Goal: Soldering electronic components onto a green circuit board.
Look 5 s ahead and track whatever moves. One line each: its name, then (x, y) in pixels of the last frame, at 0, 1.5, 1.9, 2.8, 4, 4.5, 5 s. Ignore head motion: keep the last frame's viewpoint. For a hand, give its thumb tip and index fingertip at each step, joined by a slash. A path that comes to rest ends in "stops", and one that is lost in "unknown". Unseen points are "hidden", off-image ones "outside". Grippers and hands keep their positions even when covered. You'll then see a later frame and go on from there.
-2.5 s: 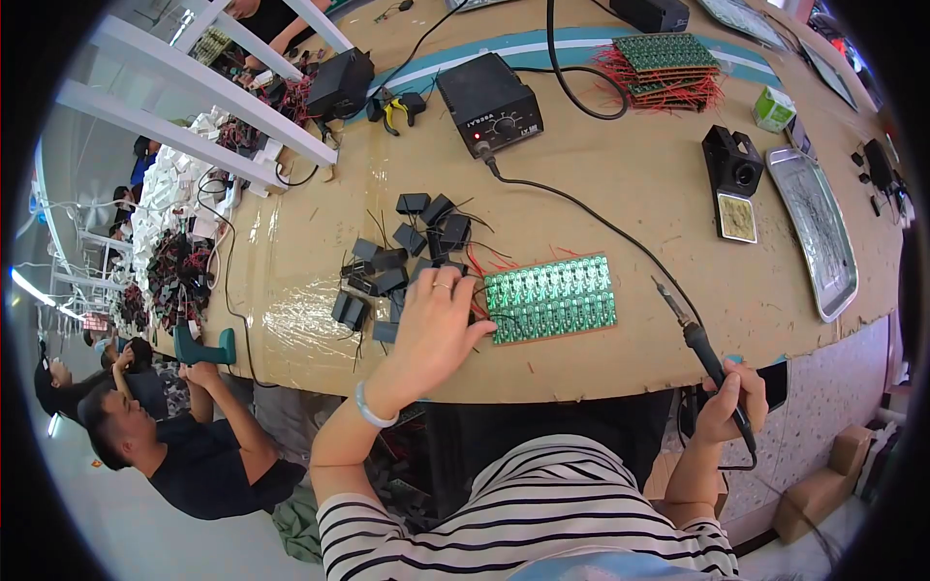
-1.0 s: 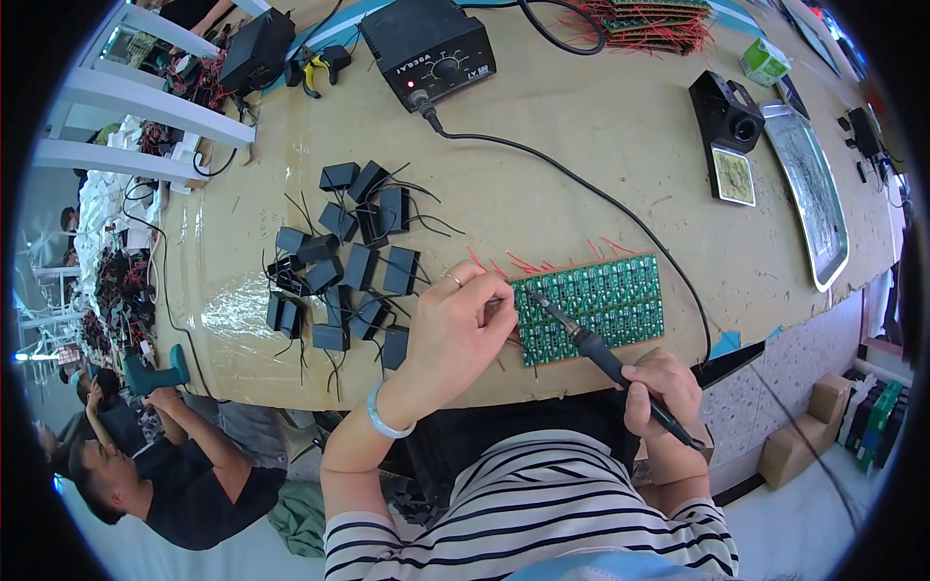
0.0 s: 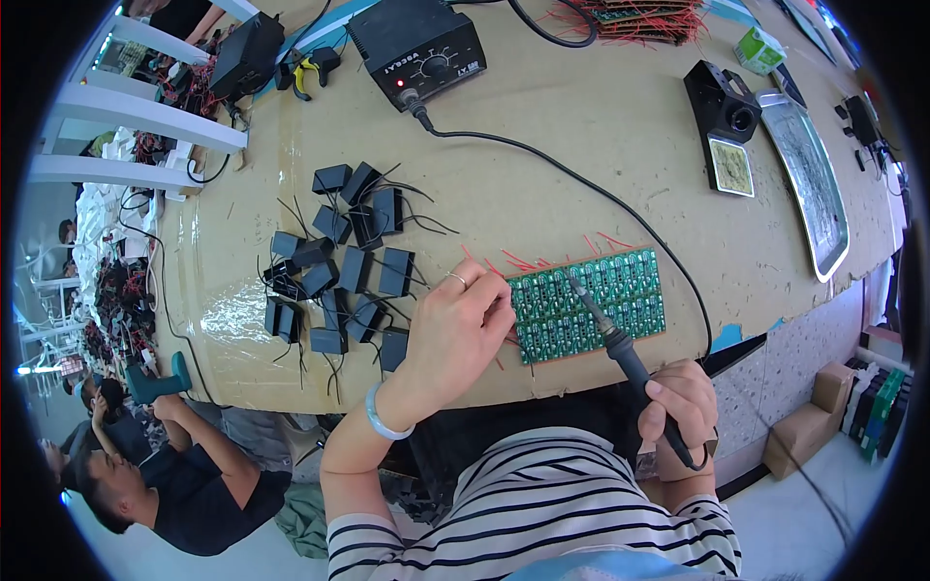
soldering iron: (626, 357) (599, 382) (589, 385) (602, 387) (623, 381) (618, 365) (602, 360)
black box capacitor with two leads: hidden (430, 301) (431, 305) (432, 308) (442, 319) hidden hidden
black box capacitor with two leads: (394, 350) (394, 350) (394, 350) (394, 350) (397, 339) (411, 320) (426, 300)
left hand: (506, 304)/(501, 299) (503, 332)/(510, 315) (505, 334)/(512, 314) (504, 330)/(510, 314) (421, 356)/(414, 344) (498, 288)/(495, 288) (506, 293)/(505, 286)
right hand: (643, 395)/(648, 384) (622, 403)/(624, 397) (610, 409)/(608, 401) (625, 416)/(630, 404) (647, 415)/(652, 402) (642, 390)/(647, 381) (624, 386)/(628, 376)

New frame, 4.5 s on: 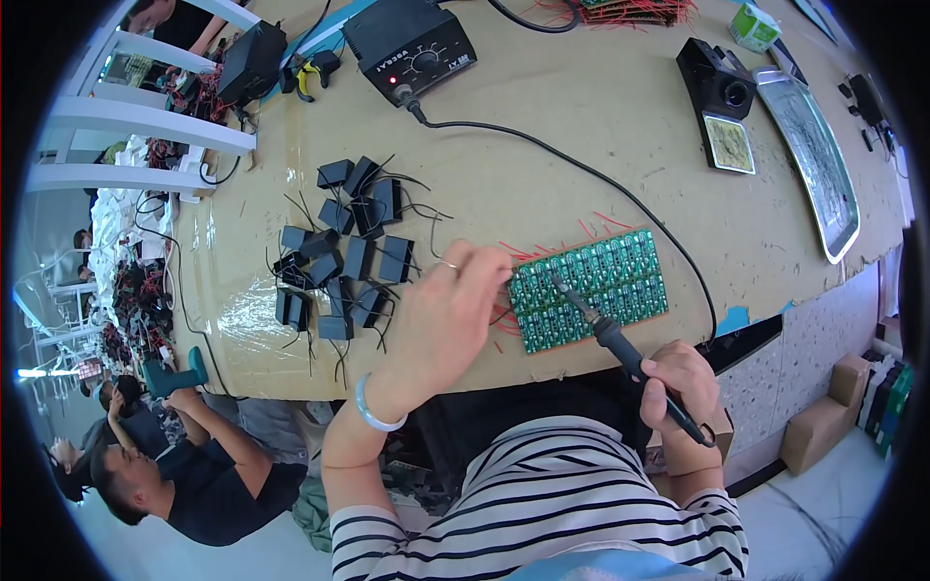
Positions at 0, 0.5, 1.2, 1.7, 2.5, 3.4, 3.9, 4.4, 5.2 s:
soldering iron: (619, 347) (603, 342) (595, 354) (621, 354) (591, 354) (640, 356) (625, 365) (606, 371) (608, 373)
black box capacitor with two leads: (412, 304) (426, 284) (427, 285) (428, 287) (429, 288) (430, 281) (428, 283) stops
left hand: (493, 270)/(491, 270) (505, 276)/(504, 269) (508, 279)/(506, 272) (505, 279)/(504, 274) (501, 301)/(511, 278) (501, 290)/(508, 270) (505, 287)/(510, 274) (508, 309)/(521, 291) (505, 312)/(519, 300)
right hand: (644, 373)/(649, 364) (626, 369)/(629, 358) (605, 394)/(614, 381) (638, 387)/(642, 374) (605, 390)/(610, 383) (653, 389)/(662, 379) (645, 393)/(651, 385) (628, 397)/(628, 390) (631, 397)/(633, 389)

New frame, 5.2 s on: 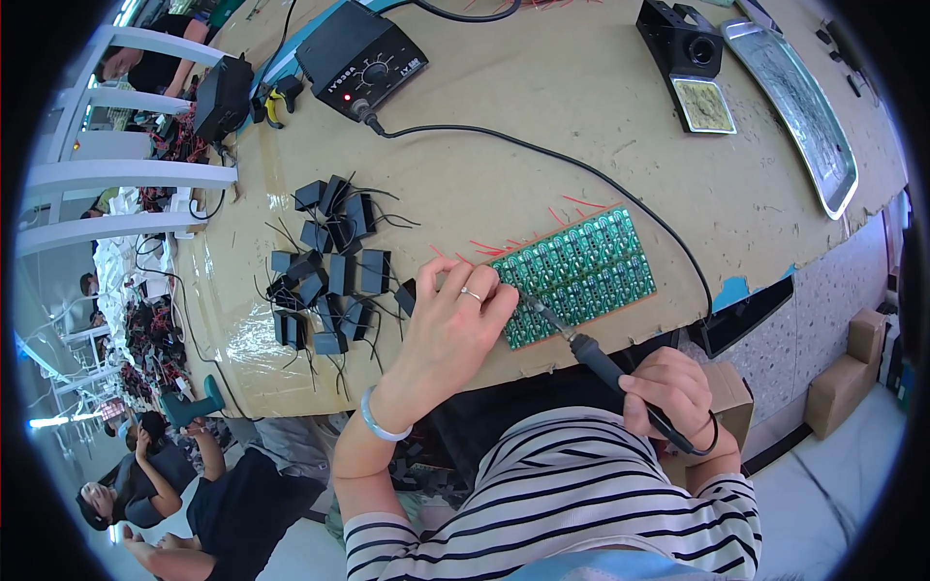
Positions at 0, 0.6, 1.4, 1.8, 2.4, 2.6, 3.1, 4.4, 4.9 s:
soldering iron: (599, 363) (627, 355) (641, 341) (612, 333) (596, 337) (593, 339) (603, 344) (615, 359) (601, 360)
black box capacitor with two leads: (360, 215) (360, 215) (390, 237) hidden hidden hidden hidden (423, 271) (427, 273)
left hand: (490, 311)/(500, 297) (483, 308)/(495, 290) (398, 226)/(404, 215) (484, 274)/(503, 254) (496, 269)/(504, 261) (499, 273)/(500, 267) (499, 278)/(497, 271) (491, 298)/(507, 283) (500, 300)/(514, 283)
right hand: (626, 386)/(626, 379) (652, 385)/(655, 375) (664, 371)/(667, 363) (638, 359)/(641, 352) (619, 363)/(617, 356) (614, 367)/(611, 358) (622, 375)/(622, 363) (638, 384)/(639, 379) (622, 388)/(622, 381)

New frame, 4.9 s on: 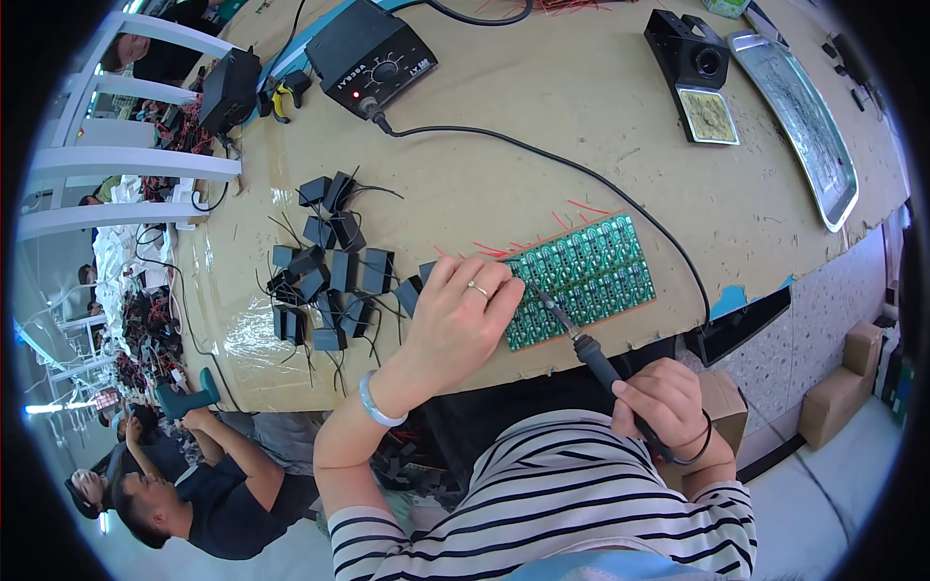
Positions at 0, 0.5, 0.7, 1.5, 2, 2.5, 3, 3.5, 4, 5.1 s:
soldering iron: (599, 363) (626, 361) (636, 359) (646, 352) (628, 347) (609, 331) (603, 337) (595, 342) (627, 342) (650, 355)
black box capacitor with two leads: (429, 273) (431, 277) (432, 276) (430, 293) stops
left hand: (500, 302)/(515, 286) (504, 304)/(516, 286) (503, 304)/(517, 285) (370, 215)/(337, 195) (474, 261)/(494, 240) (495, 275)/(522, 249) (500, 279)/(520, 246) (501, 285)/(509, 258) (502, 284)/(508, 260) (512, 253)/(510, 240)
right hand: (618, 391)/(618, 385) (640, 397)/(643, 390) (650, 392)/(655, 382) (667, 390)/(673, 378) (647, 377)/(650, 370) (628, 362)/(629, 352) (625, 364)/(624, 356) (617, 371)/(616, 364) (647, 375)/(648, 365) (675, 390)/(679, 380)

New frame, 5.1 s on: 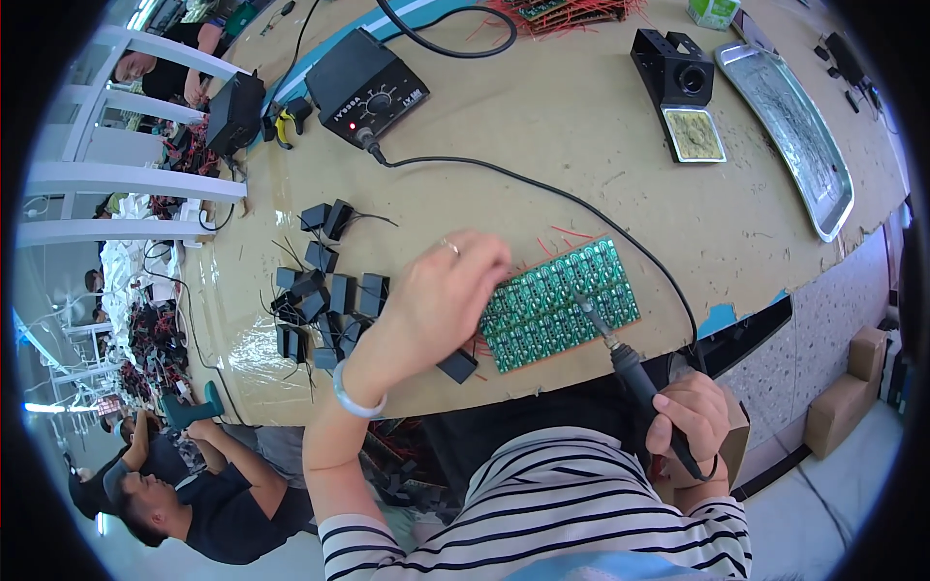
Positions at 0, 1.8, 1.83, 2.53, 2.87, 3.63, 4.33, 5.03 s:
soldering iron: (634, 375) (627, 375) (631, 375) (630, 369) (622, 358) (602, 350) (631, 361) (619, 375)
black box capacitor with two leads: (343, 293) (343, 293) (343, 293) (361, 291) (373, 289) hidden hidden (436, 284)
left hand: (498, 278)/(496, 266) (505, 310)/(514, 295) (504, 310)/(514, 292) (362, 294)/(369, 285) (455, 279)/(467, 268) (513, 278)/(518, 271) (508, 284)/(512, 277) (508, 322)/(523, 305)
right hand: (659, 408)/(663, 398) (645, 404)/(649, 398) (647, 404)/(652, 397) (650, 400)/(652, 391) (643, 385)/(648, 377) (625, 374)/(628, 369) (651, 389)/(655, 381) (638, 398)/(641, 391)

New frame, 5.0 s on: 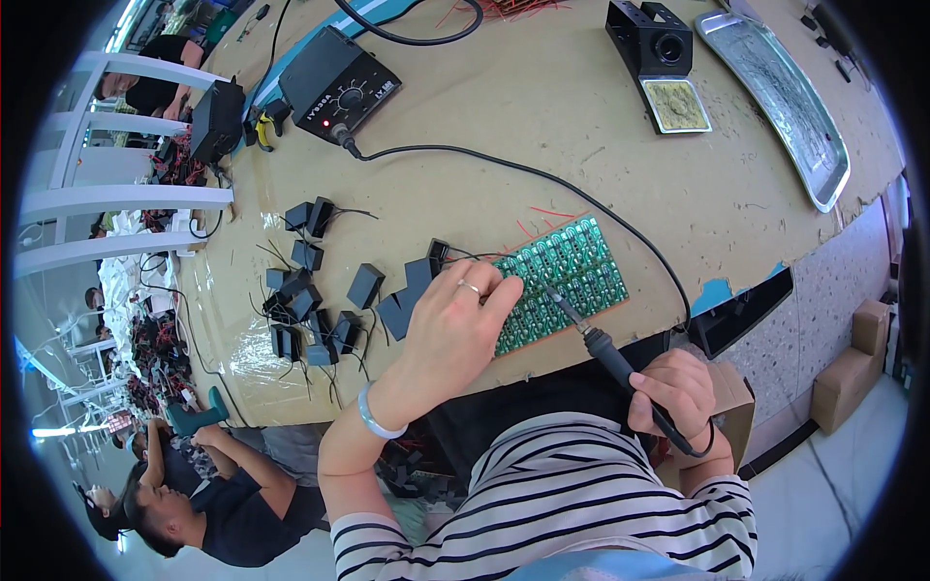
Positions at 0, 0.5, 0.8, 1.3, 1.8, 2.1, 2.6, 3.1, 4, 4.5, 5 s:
soldering iron: (610, 359) (596, 362) (595, 363) (637, 351) (648, 350) (643, 350) (636, 348) (617, 336) (591, 336) (644, 335) (643, 338)
left hand: (494, 309)/(508, 291) (511, 299)/(515, 286) (513, 299)/(513, 291) (503, 301)/(508, 292) (355, 221)/(356, 194) (355, 215)/(360, 204) (356, 230)/(370, 215) (500, 244)/(504, 239) (510, 255)/(509, 246) (507, 258)/(503, 252) (495, 260)/(513, 237)
right hand: (632, 382)/(634, 375) (616, 386)/(616, 385) (611, 398)/(617, 391) (660, 387)/(663, 376) (669, 385)/(673, 375) (664, 386)/(669, 376) (657, 380)/(662, 370) (638, 365)/(643, 355) (610, 370)/(614, 368) (660, 369)/(665, 359) (665, 375)/(668, 363)

